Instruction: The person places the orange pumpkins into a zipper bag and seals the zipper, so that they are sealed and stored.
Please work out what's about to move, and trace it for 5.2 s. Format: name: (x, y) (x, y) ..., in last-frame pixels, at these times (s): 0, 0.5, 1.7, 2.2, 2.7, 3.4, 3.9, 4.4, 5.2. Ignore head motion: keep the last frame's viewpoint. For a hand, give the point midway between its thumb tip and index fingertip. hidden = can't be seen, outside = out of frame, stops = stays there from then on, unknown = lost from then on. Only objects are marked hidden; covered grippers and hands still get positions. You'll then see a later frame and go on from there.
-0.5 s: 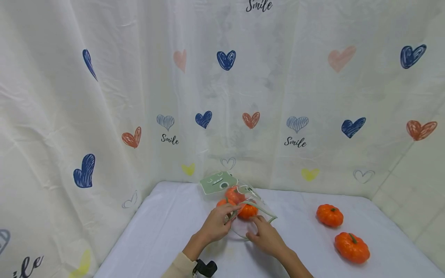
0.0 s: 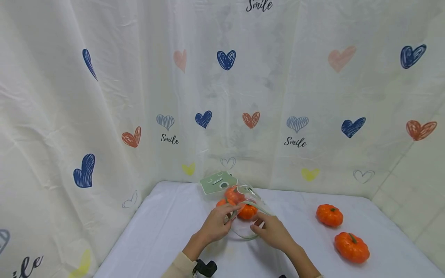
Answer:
small orange pumpkin: (352, 247) (352, 247) (352, 247) (352, 247) (352, 247) (351, 247) (352, 247) (348, 243) (343, 238)
right hand: (257, 227) (277, 211) (367, 241) (372, 251) unknown

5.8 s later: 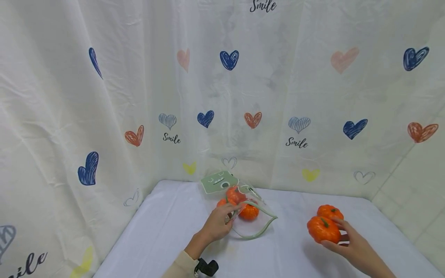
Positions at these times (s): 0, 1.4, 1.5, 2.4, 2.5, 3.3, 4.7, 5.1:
small orange pumpkin: (324, 230) (283, 229) (281, 230) (262, 234) (260, 234) (254, 232) (248, 226) (244, 222)
right hand: (334, 230) (291, 229) (289, 230) (269, 234) (267, 234) (262, 234) (261, 238) (255, 236)

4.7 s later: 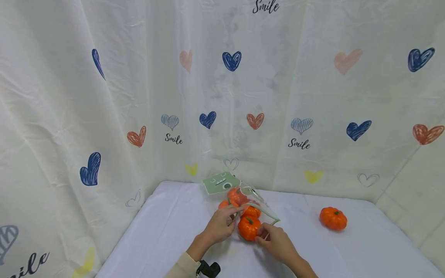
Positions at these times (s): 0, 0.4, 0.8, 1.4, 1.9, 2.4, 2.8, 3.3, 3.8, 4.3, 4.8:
small orange pumpkin: (250, 228) (246, 224) (245, 221) (243, 217) stops
right hand: (262, 240) (257, 238) (254, 236) (257, 235) (279, 205) (316, 199) (345, 206) (346, 216) (341, 219) (341, 219) (338, 217)

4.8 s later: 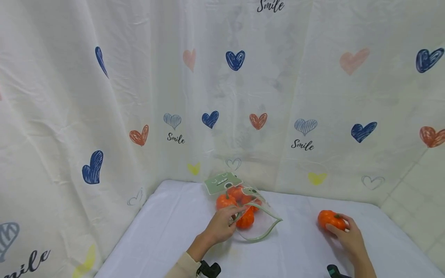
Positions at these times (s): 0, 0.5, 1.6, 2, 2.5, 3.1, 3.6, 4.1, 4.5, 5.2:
small orange pumpkin: (332, 222) (329, 218) (324, 208) (322, 207) (315, 206) (303, 202) (296, 202) (285, 201) (275, 212) (265, 231)
right hand: (341, 219) (338, 215) (333, 205) (332, 204) (324, 203) (311, 201) (305, 201) (295, 200) (284, 210) (273, 230)

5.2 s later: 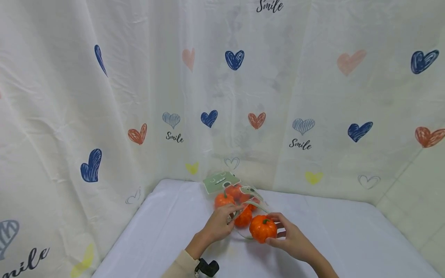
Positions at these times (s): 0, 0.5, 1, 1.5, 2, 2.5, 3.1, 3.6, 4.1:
small orange pumpkin: (264, 229) (257, 232) (255, 232) (255, 228) (254, 226) (254, 225) (252, 220) (251, 217) (251, 215)
right hand: (271, 228) (265, 233) (263, 232) (263, 229) (265, 228) (267, 234) (263, 231) stops

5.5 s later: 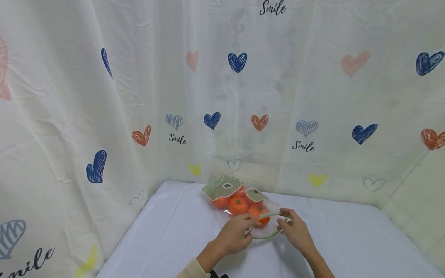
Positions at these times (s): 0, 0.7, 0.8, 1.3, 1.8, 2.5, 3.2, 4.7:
left hand: (263, 231) (264, 234) (260, 235) (258, 240) (260, 237) (259, 232) (259, 234) (257, 229)
right hand: (285, 215) (293, 218) (293, 218) (294, 217) (277, 229) (266, 242) (269, 233) (271, 233)

